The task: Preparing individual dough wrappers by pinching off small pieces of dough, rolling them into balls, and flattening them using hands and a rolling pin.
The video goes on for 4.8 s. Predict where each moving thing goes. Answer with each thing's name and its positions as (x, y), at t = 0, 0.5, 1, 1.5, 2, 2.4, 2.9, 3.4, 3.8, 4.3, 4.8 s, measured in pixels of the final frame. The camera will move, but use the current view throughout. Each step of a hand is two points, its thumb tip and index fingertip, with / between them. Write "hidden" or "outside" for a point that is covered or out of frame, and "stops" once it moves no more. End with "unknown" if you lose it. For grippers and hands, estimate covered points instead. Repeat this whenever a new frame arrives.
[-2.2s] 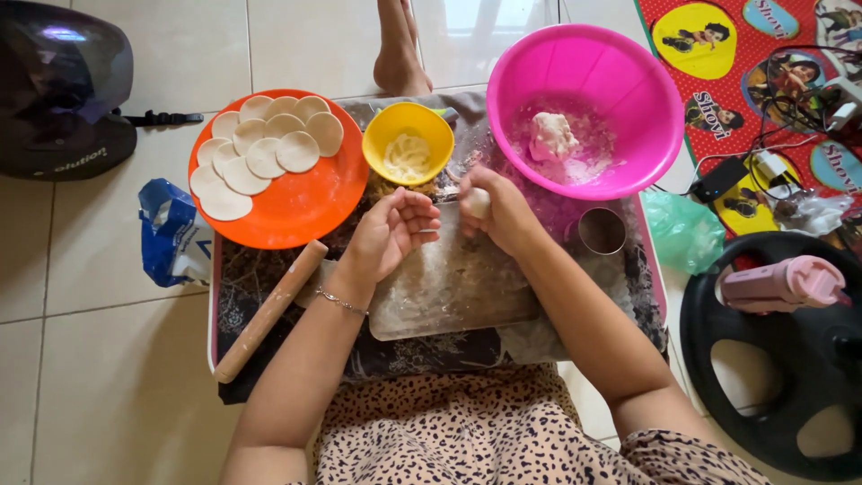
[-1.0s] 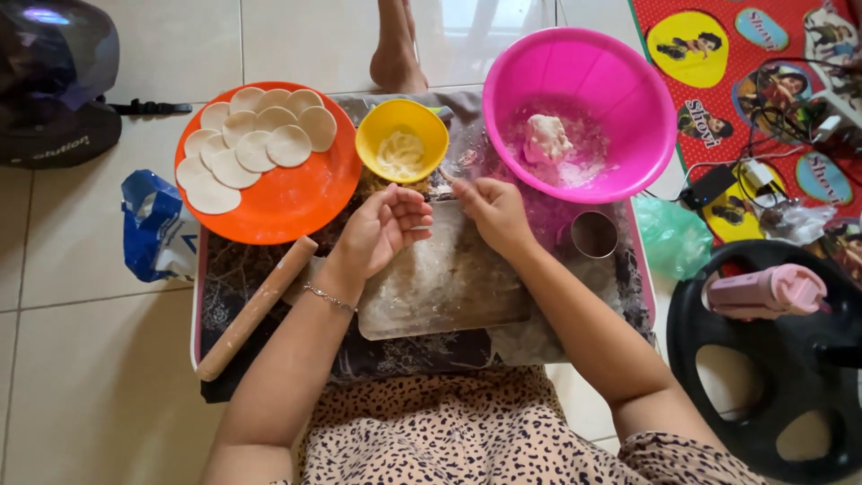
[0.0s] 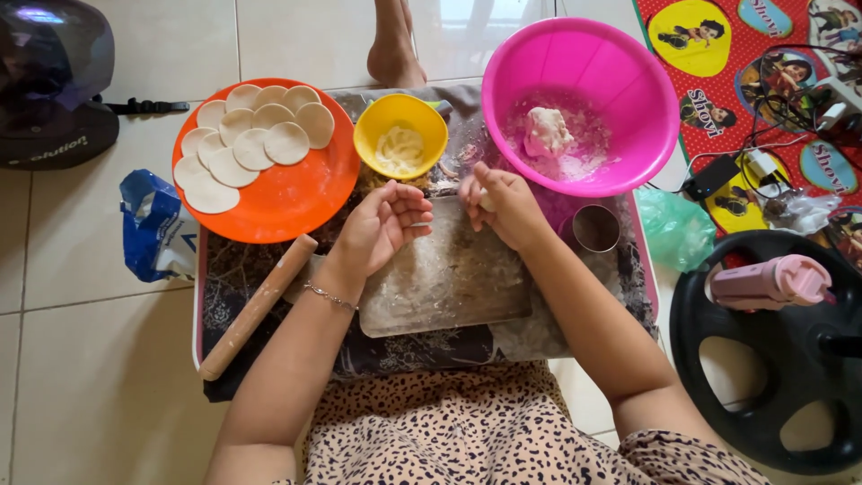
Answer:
right hand: (478, 162)/(474, 198) (498, 152)/(493, 206) (493, 156)/(473, 182) (495, 156)/(493, 214) (469, 176)/(461, 178) (492, 156)/(473, 191) (478, 163)/(472, 200) (484, 162)/(489, 218) (468, 177)/(461, 186) (498, 153)/(492, 202) (451, 191)/(452, 212)

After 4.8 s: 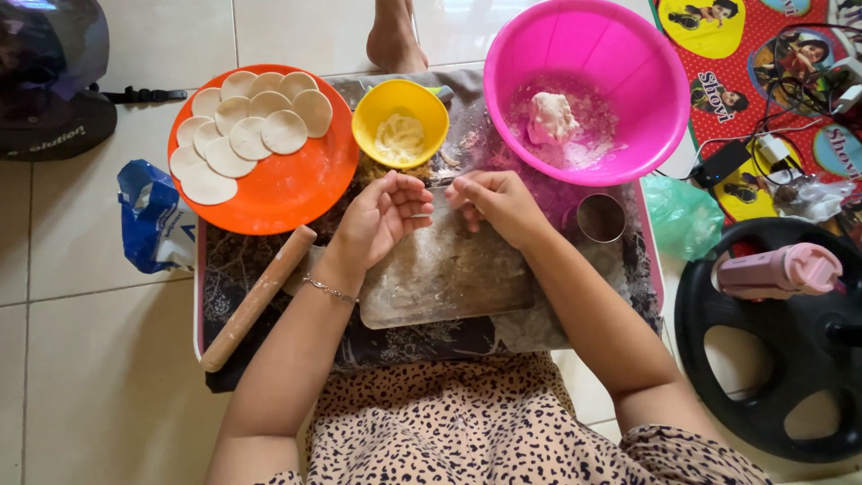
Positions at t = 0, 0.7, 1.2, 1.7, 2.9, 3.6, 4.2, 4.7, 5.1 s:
small white dough ball: hidden (546, 205) (617, 279) hidden hidden hidden hidden hidden (496, 206)
wooden rolling pin: (259, 299) (259, 299) (293, 273) (489, 199) (476, 202) (491, 226) stops
round metal ring cutter: (599, 218) (599, 218) (599, 218) (601, 215) (473, 146) stops
left hand: (389, 170)/(418, 182) (330, 239)/(315, 224) (282, 298)/(276, 275) (486, 195)/(492, 194) (398, 214)/(406, 194) (372, 164)/(394, 173) (363, 167)/(388, 178) (359, 160)/(381, 171) (359, 162)/(382, 172)
right hand: (453, 180)/(453, 202) (522, 199)/(515, 179) (623, 248)/(618, 218) (591, 257)/(592, 238) (476, 166)/(478, 163) (451, 188)/(458, 242) (437, 225)/(424, 228) (487, 170)/(488, 227) (489, 172)/(481, 193)

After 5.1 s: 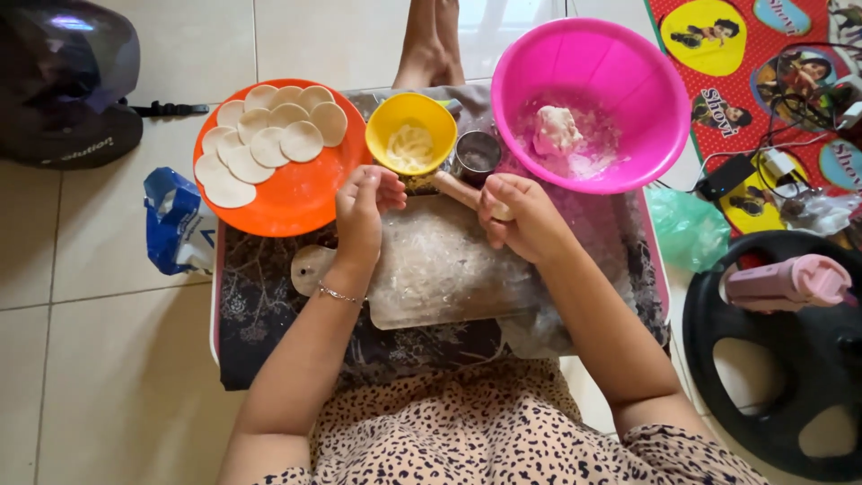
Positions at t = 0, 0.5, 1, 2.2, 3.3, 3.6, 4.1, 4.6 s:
small white dough ball: (501, 210) hidden hidden (497, 224) (483, 219) (480, 218) (506, 228) (479, 230)
right hand: (495, 178)/(487, 199) (520, 171)/(508, 233) (477, 206)/(478, 209) (469, 225)/(471, 209) (491, 194)/(489, 248) (479, 201)/(463, 207) (524, 167)/(496, 229) (473, 217)/(459, 213)

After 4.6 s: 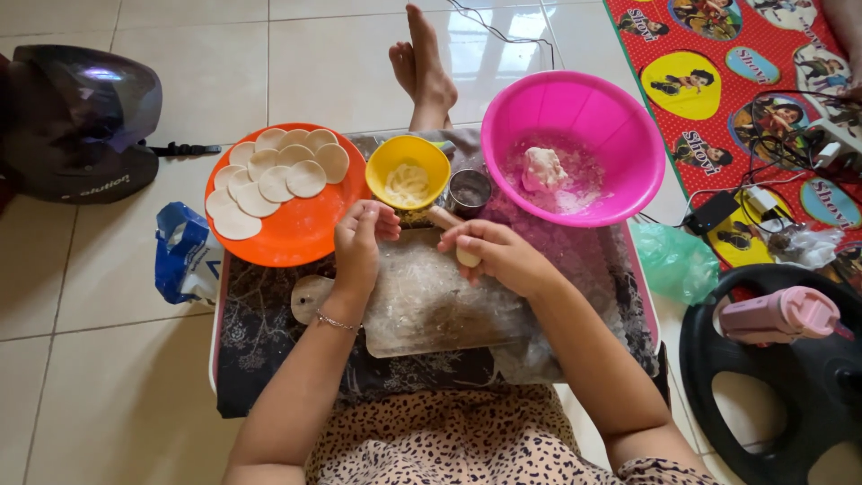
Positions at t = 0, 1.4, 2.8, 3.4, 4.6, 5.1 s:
small white dough ball: (467, 255) (398, 221) (365, 243) (376, 225) hidden (357, 223)
left hand: (371, 205)/(389, 214) (387, 219)/(404, 204) (343, 190)/(380, 208) (374, 199)/(384, 196) (316, 191)/(340, 224) (340, 190)/(363, 195)
right hand: (461, 242)/(448, 239) (539, 195)/(548, 187) (477, 241)/(483, 221) (519, 221)/(516, 239) (535, 219)/(521, 229) (537, 219)/(523, 228)

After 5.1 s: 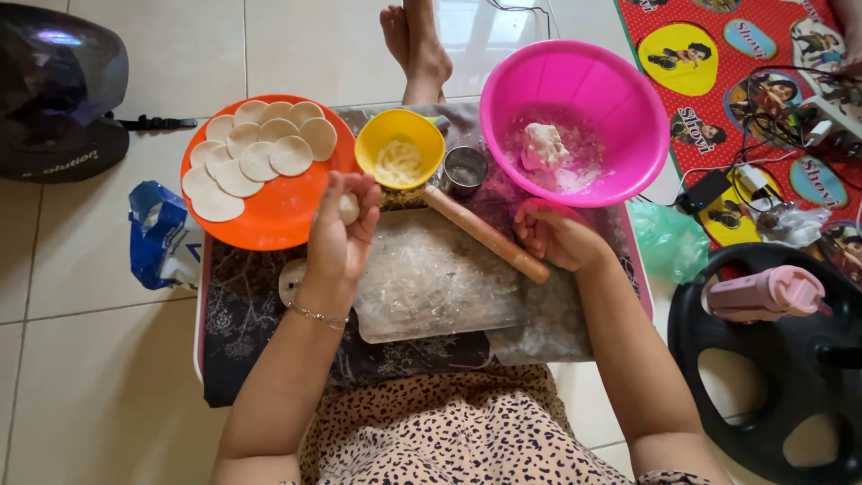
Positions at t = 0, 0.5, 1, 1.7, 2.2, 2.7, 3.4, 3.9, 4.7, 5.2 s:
small white dough ball: (347, 209) (348, 215) (348, 221) (349, 224) (367, 204) (359, 213) (346, 227) (358, 194) (354, 193) (345, 204)
left hand: (329, 174)/(353, 180) (318, 172)/(337, 219) (323, 174)/(348, 204) (326, 170)/(347, 204) (350, 190)/(356, 184) (302, 173)/(329, 220) (314, 170)/(340, 210) (342, 178)/(352, 180) (333, 171)/(348, 178) (289, 177)/(322, 214)

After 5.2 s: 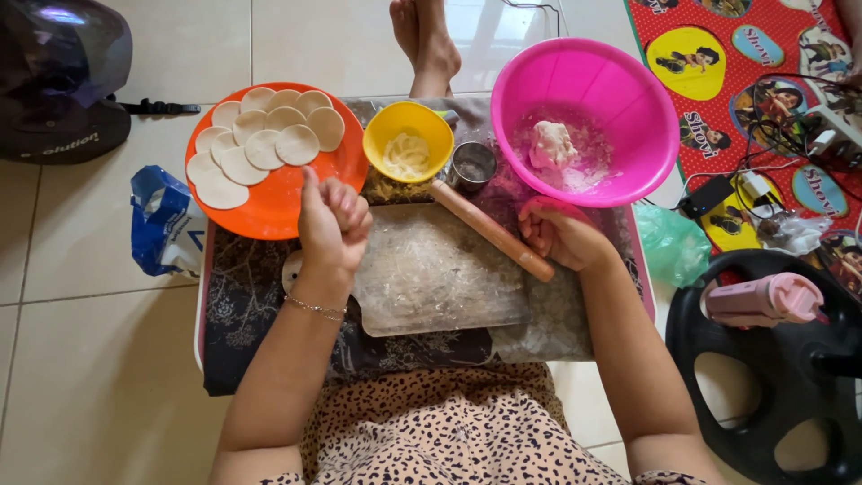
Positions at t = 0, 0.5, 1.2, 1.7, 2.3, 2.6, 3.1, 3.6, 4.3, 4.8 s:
left hand: (295, 167)/(328, 206) (319, 161)/(342, 190) (308, 162)/(335, 198) (309, 160)/(339, 177) (349, 170)/(348, 169) (320, 160)/(338, 181) (349, 172)/(352, 170) (304, 162)/(324, 208) (316, 163)/(324, 197) (352, 168)/(360, 208)

